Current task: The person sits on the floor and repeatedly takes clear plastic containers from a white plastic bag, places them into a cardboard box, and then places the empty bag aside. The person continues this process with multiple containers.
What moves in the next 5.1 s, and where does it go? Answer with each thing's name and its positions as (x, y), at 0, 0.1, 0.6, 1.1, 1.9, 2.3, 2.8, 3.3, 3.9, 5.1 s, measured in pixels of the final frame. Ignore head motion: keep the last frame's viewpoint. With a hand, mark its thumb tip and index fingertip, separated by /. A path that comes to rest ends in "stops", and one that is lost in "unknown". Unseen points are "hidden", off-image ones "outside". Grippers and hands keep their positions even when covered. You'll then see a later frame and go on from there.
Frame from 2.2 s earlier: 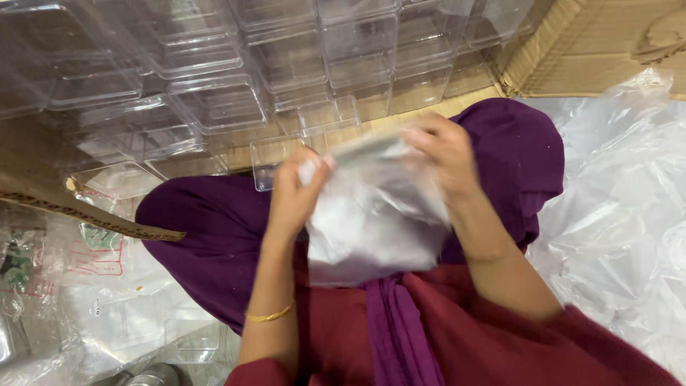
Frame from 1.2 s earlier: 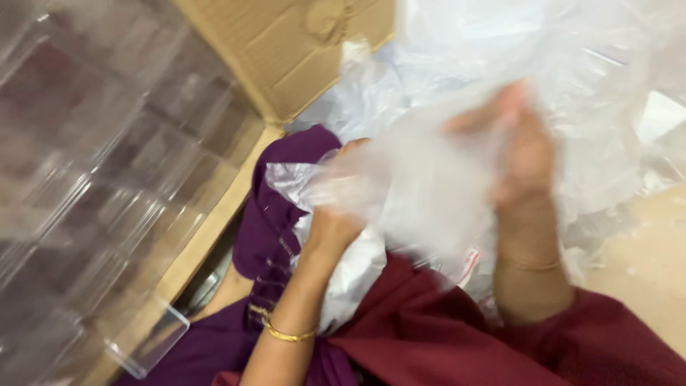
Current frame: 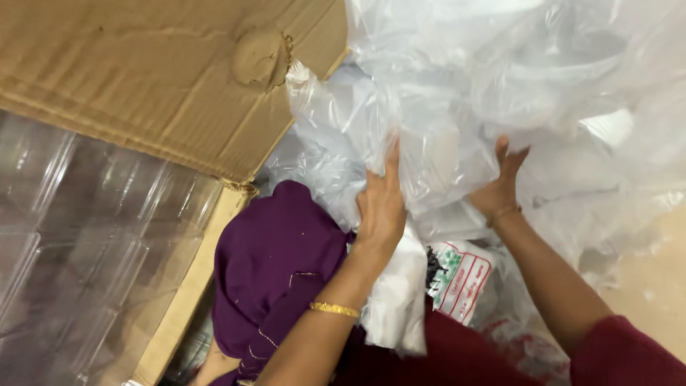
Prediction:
bunch of white plastic bags: (397, 289) (400, 275) (395, 126) (346, 201) outside outside outside (263, 384) (233, 355) (283, 361)
clear square lid: outside outside outside outside outside outside outside (261, 216) (249, 240) (249, 240)
left hand: (390, 188)/(394, 129) (389, 174)/(390, 112) (357, 43)/outside (365, 137)/(347, 84) (244, 311)/(260, 308) outside outside (129, 367)/(112, 369) (88, 384)/(88, 360) (189, 360)/(138, 383)
right hand: (444, 170)/(494, 119) (444, 142)/(497, 91) (397, 38)/outside (398, 34)/outside (296, 164)/(274, 132) (328, 137)/(328, 79) (228, 334)/(175, 314) (283, 177)/(261, 158) outside (284, 313)/(221, 245)

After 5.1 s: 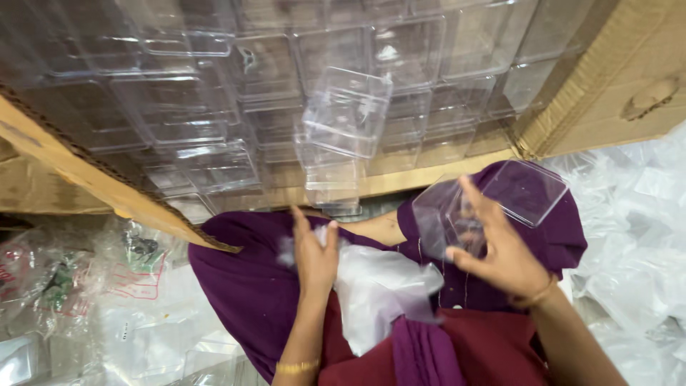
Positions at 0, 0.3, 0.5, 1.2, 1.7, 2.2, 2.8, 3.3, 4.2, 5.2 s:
bunch of white plastic bags: (381, 289) (411, 341) (396, 345) (416, 361) (413, 359) (328, 369) (345, 309) (339, 322) (407, 313) (343, 331)
clear plastic container: (445, 220) (389, 242) (380, 253) (424, 265) (425, 264) (412, 238) (410, 168) (410, 168) (519, 257) hidden
clear square lid: hidden (413, 239) (463, 248) (450, 268) (449, 269) (430, 241) hidden hidden hidden hidden
thin translucent plastic bag: hidden hidden hidden hidden hidden hidden (373, 276) (405, 297) (505, 290) hidden
left hand: (338, 222)/(299, 201) (400, 280)/(370, 214) (366, 262)/(383, 221) (417, 261)/(425, 234) (418, 256)/(416, 227) (340, 329)/(318, 263) (357, 203)/(352, 201) (383, 249)/(388, 258) (477, 234)/(485, 233) (349, 248)/(353, 244)
right hand: (452, 257)/(467, 182) (418, 291)/(415, 208) (459, 293)/(453, 203) (449, 320)/(448, 218) (445, 328)/(449, 224) (415, 282)/(446, 189) (385, 246)/(382, 227) (420, 229)/(411, 239) (562, 242)/(552, 238) unknown

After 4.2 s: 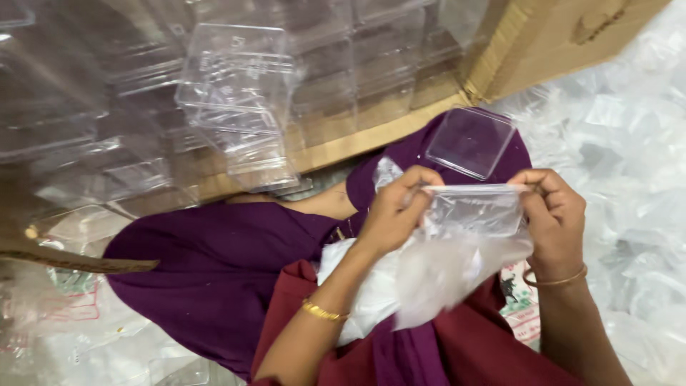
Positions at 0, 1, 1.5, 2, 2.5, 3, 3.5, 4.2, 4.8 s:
bunch of white plastic bags: (364, 287) (296, 320) (310, 302) (310, 297) (316, 295) (274, 247) (388, 259) (412, 252) (391, 266)
clear embossed plastic container: (236, 73) (236, 73) (236, 73) (236, 73) (236, 73) (236, 73) (491, 214) hidden hidden
thin translucent plastic bag: hidden hidden hidden (332, 265) (325, 244) (285, 202) (502, 240) hidden hidden
left hand: (428, 193)/(437, 191) (291, 232)/(297, 225) (264, 210)/(274, 193) (314, 229)/(300, 227) (311, 221)/(318, 218) (228, 147)/(212, 128) (444, 182)/(453, 177) (447, 171)/(459, 182) (415, 192)/(410, 183)

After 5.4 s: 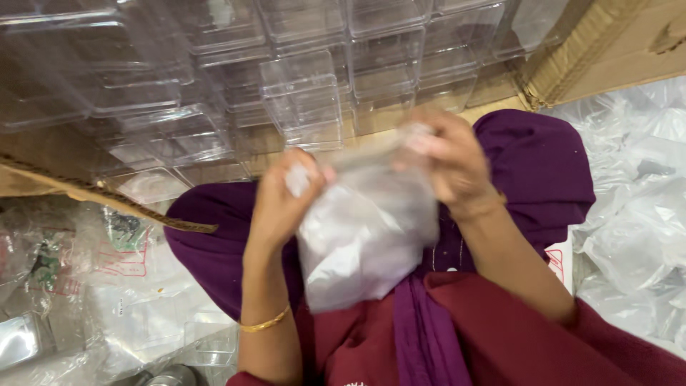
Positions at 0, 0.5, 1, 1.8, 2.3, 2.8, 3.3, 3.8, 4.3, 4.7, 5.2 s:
bunch of white plastic bags: (354, 249) (448, 242) (443, 260) (450, 256) (412, 262) (343, 224) (374, 246) (266, 186) (265, 200) (180, 168) (269, 162)
clear plastic container: (301, 91) (519, 193) (531, 266) hidden hidden hidden hidden hidden hidden hidden hidden
thin translucent plastic bag: (375, 204) (513, 218) (511, 285) hidden hidden hidden hidden hidden hidden hidden hidden
clear plastic container: (313, 134) (313, 134) (313, 134) (313, 134) (313, 134) (321, 149) (367, 182) hidden hidden hidden hidden
thin translucent plastic bag: hidden hidden hidden (485, 235) (431, 233) (348, 173) (385, 207) hidden hidden hidden hidden
clear plastic container: hidden hidden hidden hidden hidden hidden hidden hidden hidden (205, 122) (294, 117)
left hand: (321, 172)/(311, 171) (455, 166)/(464, 156) (527, 180)/(528, 169) (461, 184)/(464, 190) (399, 212)/(402, 227) (290, 149)/(281, 134) (344, 154)/(346, 158) (193, 117)/(97, 116) (198, 116)/(116, 103) (57, 12)/outside outside
right hand: (418, 140)/(406, 142) (565, 146)/(560, 146) (570, 229)/(548, 216) (516, 195)/(505, 189) (443, 192)/(438, 209) (367, 136)/(354, 114) (384, 171)/(370, 174) (598, 119)/(615, 99) (278, 145)/(282, 85) (196, 132)/(211, 76) (281, 133)/(291, 72)

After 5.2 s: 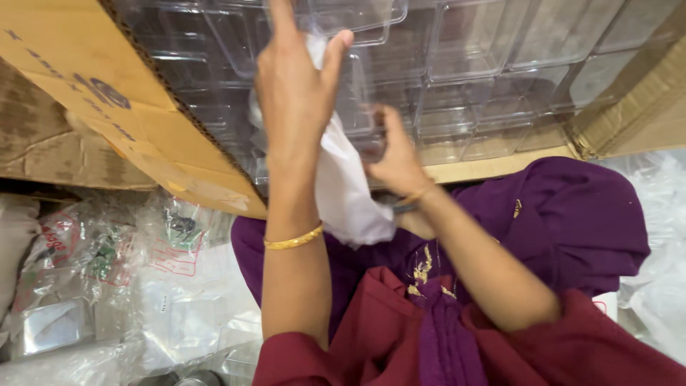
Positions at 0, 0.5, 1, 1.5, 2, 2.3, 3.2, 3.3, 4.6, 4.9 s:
bunch of white plastic bags: (343, 182) (386, 246) (323, 365) (385, 362) (389, 367) (388, 369) (351, 286) (349, 285) (369, 351) (377, 356)
clear plastic container: (362, 145) (413, 201) (499, 229) (425, 283) (442, 287) (444, 284) (516, 150) stops
clear plastic container: hidden hidden (429, 199) (429, 199) (429, 199) (429, 199) (419, 184) (419, 187) (404, 257) (416, 268)
clear plastic container: hidden (312, 69) (276, 177) stops
left hand: (344, 38)/outside (371, 140)/(343, 124) (334, 328)/(335, 305) (387, 262)/(414, 239) (414, 258)/(436, 245) (426, 260)/(440, 242) (428, 211)/(413, 181) (425, 213)/(413, 187) (377, 240)/(398, 225) (397, 255)/(410, 234)
right hand: (348, 158)/(365, 106) (421, 210)/(418, 163) (512, 227)/(509, 180) (453, 283)/(461, 244) (464, 348)/(476, 228) (449, 342)/(458, 231) (484, 149)/(548, 125) (480, 155)/(527, 133) (437, 296)/(447, 226) (443, 309)/(441, 219)

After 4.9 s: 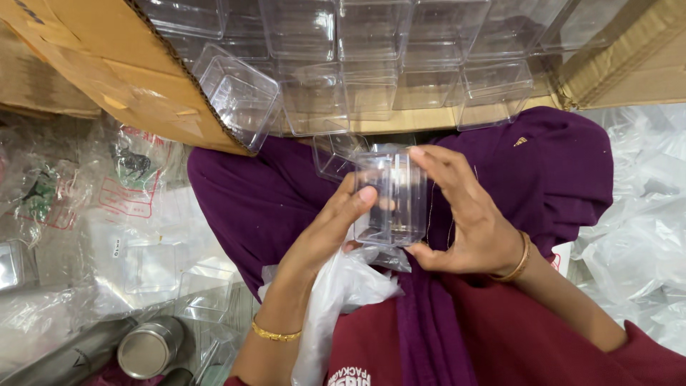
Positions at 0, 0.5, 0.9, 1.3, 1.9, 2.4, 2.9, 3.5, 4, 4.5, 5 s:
bunch of white plastic bags: (343, 295) (342, 301) (341, 305) (342, 313) (313, 352) (315, 356) (317, 341) (297, 271) (296, 246) (285, 361) (264, 359)
clear plastic container: (388, 198) (395, 207) (395, 217) (392, 222) (376, 266) (374, 269) (370, 247) (428, 122) (423, 110) stops
clear plastic container: (315, 99) (315, 99) (315, 99) (315, 99) (315, 99) (315, 99) (315, 99) (315, 99) (329, 151) (332, 360) (337, 339)
left hand: (369, 193)/(384, 176) (372, 196)/(388, 185) (369, 200)/(387, 188) (367, 204)/(385, 191) (394, 319)/(369, 221) (400, 319)/(371, 222) (377, 275)/(354, 200) (322, 161)/(301, 128) (315, 143)/(313, 110) (287, 378)/(303, 335) (312, 346)/(340, 313)
right hand: (412, 250)/(418, 152) (408, 263)/(418, 163) (409, 274)/(421, 173) (409, 281)/(416, 178) (402, 318)/(385, 226) (403, 320)/(383, 228) (392, 293)/(379, 200) (410, 163)/(412, 98) (382, 166)/(387, 159) (375, 154)/(379, 143) (457, 190)/(445, 176)

